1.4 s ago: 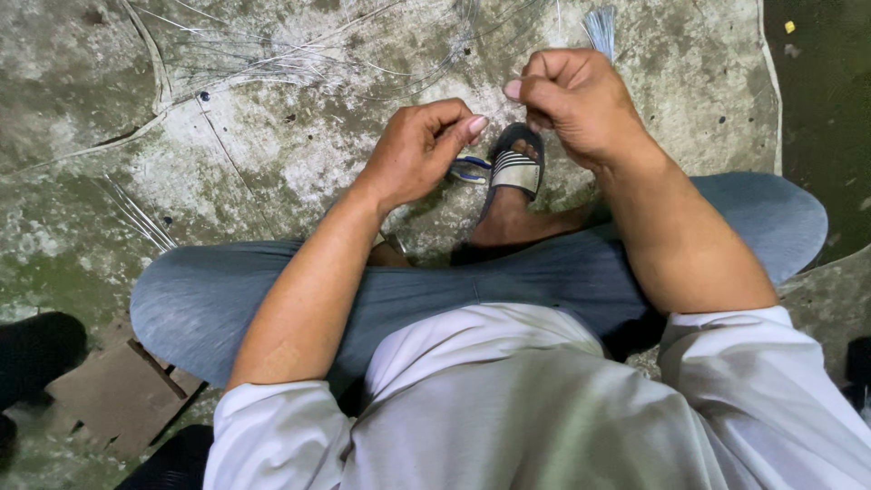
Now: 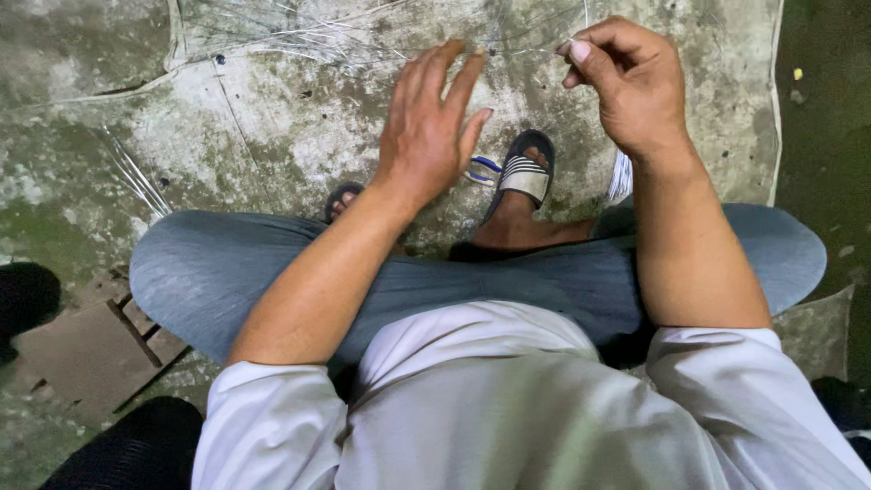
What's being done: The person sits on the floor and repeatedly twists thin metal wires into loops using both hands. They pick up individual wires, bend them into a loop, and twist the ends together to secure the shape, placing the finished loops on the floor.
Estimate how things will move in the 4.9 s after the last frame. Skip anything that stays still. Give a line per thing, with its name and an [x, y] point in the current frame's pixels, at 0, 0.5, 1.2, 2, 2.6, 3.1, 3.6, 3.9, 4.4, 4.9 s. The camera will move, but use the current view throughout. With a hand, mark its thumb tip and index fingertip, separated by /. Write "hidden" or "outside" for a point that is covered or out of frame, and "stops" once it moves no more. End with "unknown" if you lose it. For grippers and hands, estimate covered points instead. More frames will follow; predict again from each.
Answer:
thin metal wire loop: [544, 50] [475, 18] [483, 49] stops
thin silver metal wire: hidden hidden [392, 70] [428, 82] [307, 93] [416, 188] [426, 196] [442, 196] [495, 92] [498, 99]
left hand: [492, 110]/[481, 52] [515, 180]/[521, 164] [499, 174]/[507, 158] [436, 93]/[424, 87] [234, 11]/outside [386, 41]/[404, 39] [402, 46]/[414, 33] [424, 55]/[436, 42] [487, 105]/[488, 94] [490, 111]/[497, 110]
right hand: [583, 47]/[577, 54] [448, 22]/[443, 27] [405, 112]/[381, 85] [456, 113]/[459, 109] [585, 92]/[587, 78] [531, 94]/[522, 66] [465, 189]/[448, 186] [461, 181]/[451, 175] [503, 94]/[507, 90] [507, 97]/[513, 84]

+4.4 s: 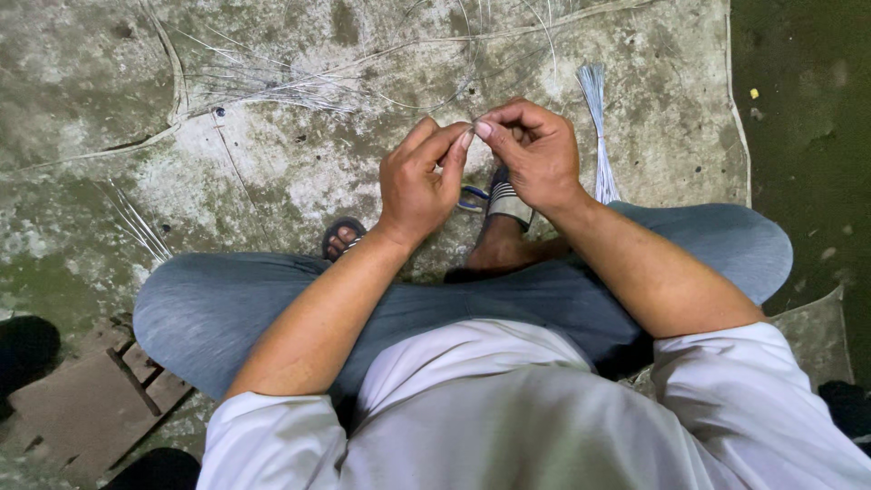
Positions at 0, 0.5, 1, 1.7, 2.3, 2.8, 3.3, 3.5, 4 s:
thin silver metal wire: [472, 127] [476, 132] [430, 196] [403, 158] [414, 151] [417, 144] [479, 135] [473, 157] [478, 156]
left hand: [465, 137]/[466, 128] [469, 143]/[476, 142] [412, 110]/[423, 110] [311, 90]/[327, 104] [273, 96]/[284, 109] [271, 95]/[286, 108] [448, 149]/[444, 139] [475, 160]/[470, 136] [470, 153]/[471, 149]
right hand: [481, 128]/[484, 124] [484, 130]/[489, 119] [434, 209]/[431, 186] [488, 173]/[493, 166] [519, 168]/[528, 159] [525, 165]/[527, 157] [509, 141]/[513, 142] [492, 155]/[496, 155] [485, 160]/[481, 157]

